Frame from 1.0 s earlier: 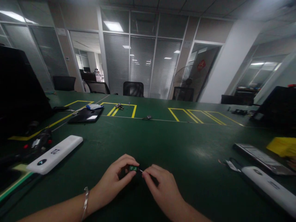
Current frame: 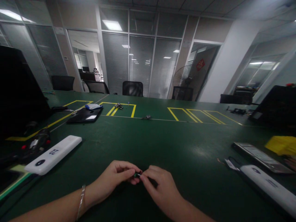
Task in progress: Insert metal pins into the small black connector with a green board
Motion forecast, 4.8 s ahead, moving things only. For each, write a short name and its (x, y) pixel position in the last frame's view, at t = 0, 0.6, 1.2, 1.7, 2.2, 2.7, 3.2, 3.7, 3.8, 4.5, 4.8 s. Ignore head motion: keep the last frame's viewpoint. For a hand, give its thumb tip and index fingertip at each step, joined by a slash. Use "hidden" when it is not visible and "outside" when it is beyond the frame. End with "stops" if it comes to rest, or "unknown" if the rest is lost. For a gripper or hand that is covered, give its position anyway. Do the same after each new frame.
small black connector with green board: (136, 175) (132, 169) (131, 175) (131, 184) (134, 172) (135, 176) (135, 179) (136, 180) (136, 180) (134, 175) (133, 172)
small screwdriver with dark green handle: (148, 178) (150, 173) (150, 174) (144, 183) (149, 177) (150, 181) (149, 184) (148, 189) (148, 189) (150, 184) (155, 179)
left hand: (137, 171)/(141, 171) (134, 165)/(136, 167) (139, 179)/(139, 179) (134, 207)/(134, 181) (134, 183)/(138, 167) (138, 190)/(140, 172) (141, 195)/(140, 178) (139, 185)/(142, 177) (139, 185)/(142, 179) (135, 181)/(138, 174) (135, 176)/(137, 170)
right hand: (143, 176)/(140, 183) (146, 170)/(143, 179) (145, 171)/(143, 178) (139, 195)/(138, 182) (143, 182)/(141, 176) (141, 182)/(140, 176) (138, 188)/(139, 180) (135, 193)/(137, 183) (135, 194)/(136, 182) (140, 184)/(137, 175) (145, 176)/(141, 178)

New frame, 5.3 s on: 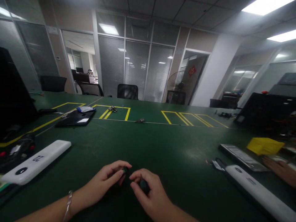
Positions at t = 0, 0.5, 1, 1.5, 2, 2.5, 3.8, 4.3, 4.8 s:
small screwdriver with dark green handle: (143, 183) (142, 175) (140, 176) (143, 174) (142, 178) (142, 180) stops
left hand: (125, 170)/(131, 168) (124, 166)/(131, 164) (122, 171)/(131, 172) (124, 168)/(128, 164) (127, 174)/(131, 169) (128, 180)/(133, 173) (126, 175)/(131, 167) (125, 170)/(124, 164) (125, 170)/(127, 166)
right hand: (134, 185)/(130, 182) (138, 177)/(133, 170) (136, 176)/(129, 172) (138, 173)/(130, 168) (137, 174)/(132, 181) (135, 177)/(134, 184) stops

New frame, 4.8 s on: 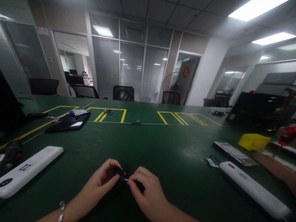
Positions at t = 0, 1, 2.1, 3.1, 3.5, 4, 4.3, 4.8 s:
small black connector with green board: (119, 173) (120, 177) (122, 179) (120, 179) (120, 179) (119, 175) (120, 178) (119, 188)
small screwdriver with dark green handle: (137, 184) (137, 180) (136, 181) (136, 182) (136, 182) (137, 180) stops
left hand: (120, 174)/(122, 169) (120, 179)/(126, 165) (122, 182)/(130, 176) (122, 182)/(128, 176) (122, 184)/(128, 177) (121, 178)/(126, 175) (120, 180)/(123, 179) (121, 179)/(129, 178)

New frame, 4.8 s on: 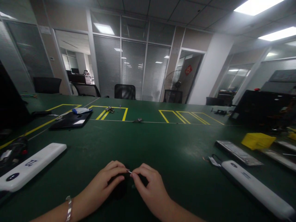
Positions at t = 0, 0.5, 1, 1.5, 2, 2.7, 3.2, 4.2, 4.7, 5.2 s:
small black connector with green board: (122, 185) (119, 185) (121, 172) (125, 173) (122, 173) (125, 183) (125, 186) (126, 182) (124, 183) (123, 178)
small screwdriver with dark green handle: (140, 177) (143, 172) (135, 185) (138, 181) (139, 180) (137, 188) (136, 192) (137, 189) (137, 192) (134, 196)
left hand: (124, 176)/(131, 175) (123, 202)/(126, 182) (120, 180)/(125, 165) (121, 181)/(127, 166) (121, 182)/(127, 167) (127, 199)/(132, 179) (127, 204)/(132, 182) (126, 192)/(134, 174) (124, 186)/(132, 174) (123, 183)/(128, 170)
right hand: (134, 175)/(130, 179) (143, 176)/(137, 174) (133, 190)/(130, 187) (134, 190)/(130, 170) (135, 188)/(133, 171) (130, 193)/(128, 174) (128, 197)/(126, 179) (131, 191)/(126, 176) (134, 193)/(125, 179) (131, 195)/(120, 184)

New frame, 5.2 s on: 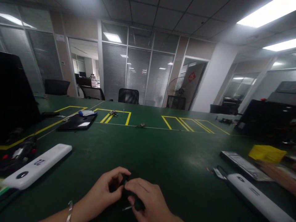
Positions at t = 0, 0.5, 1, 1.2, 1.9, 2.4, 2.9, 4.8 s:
small black connector with green board: (125, 184) (126, 184) (125, 184) (124, 185) (124, 183) (125, 177) (128, 183) (127, 192)
small screwdriver with dark green handle: (136, 204) (133, 213) (131, 217) (130, 218) (130, 219) (145, 188) (140, 180) (139, 186)
left hand: (125, 189)/(131, 176) (125, 190)/(131, 178) (123, 192)/(130, 181) (123, 191)/(130, 181) (124, 188)/(131, 178) (125, 182)/(130, 175) (128, 188)/(132, 181) unknown
right hand: (133, 202)/(123, 190) (133, 212)/(125, 198) (133, 220)/(124, 202) (133, 221)/(124, 203) (132, 219)/(124, 201) (138, 186)/(133, 183) (134, 188)/(132, 181) (133, 195)/(132, 187)

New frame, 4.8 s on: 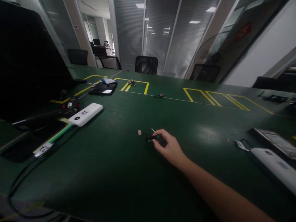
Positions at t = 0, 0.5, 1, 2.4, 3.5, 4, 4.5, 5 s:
small black connector with green board: (149, 139) (150, 139) (150, 136) (153, 133) (150, 125) (150, 128) stops
small screwdriver with dark green handle: (159, 138) (159, 136) (160, 136) (160, 132) (164, 131) (162, 134) stops
right hand: (154, 142)/(153, 137) (154, 142)/(153, 137) (155, 139)/(154, 134) (157, 136)/(155, 131) (160, 131)/(156, 130) (160, 134)/(154, 131) (158, 135)/(152, 134) (158, 134)/(153, 135)

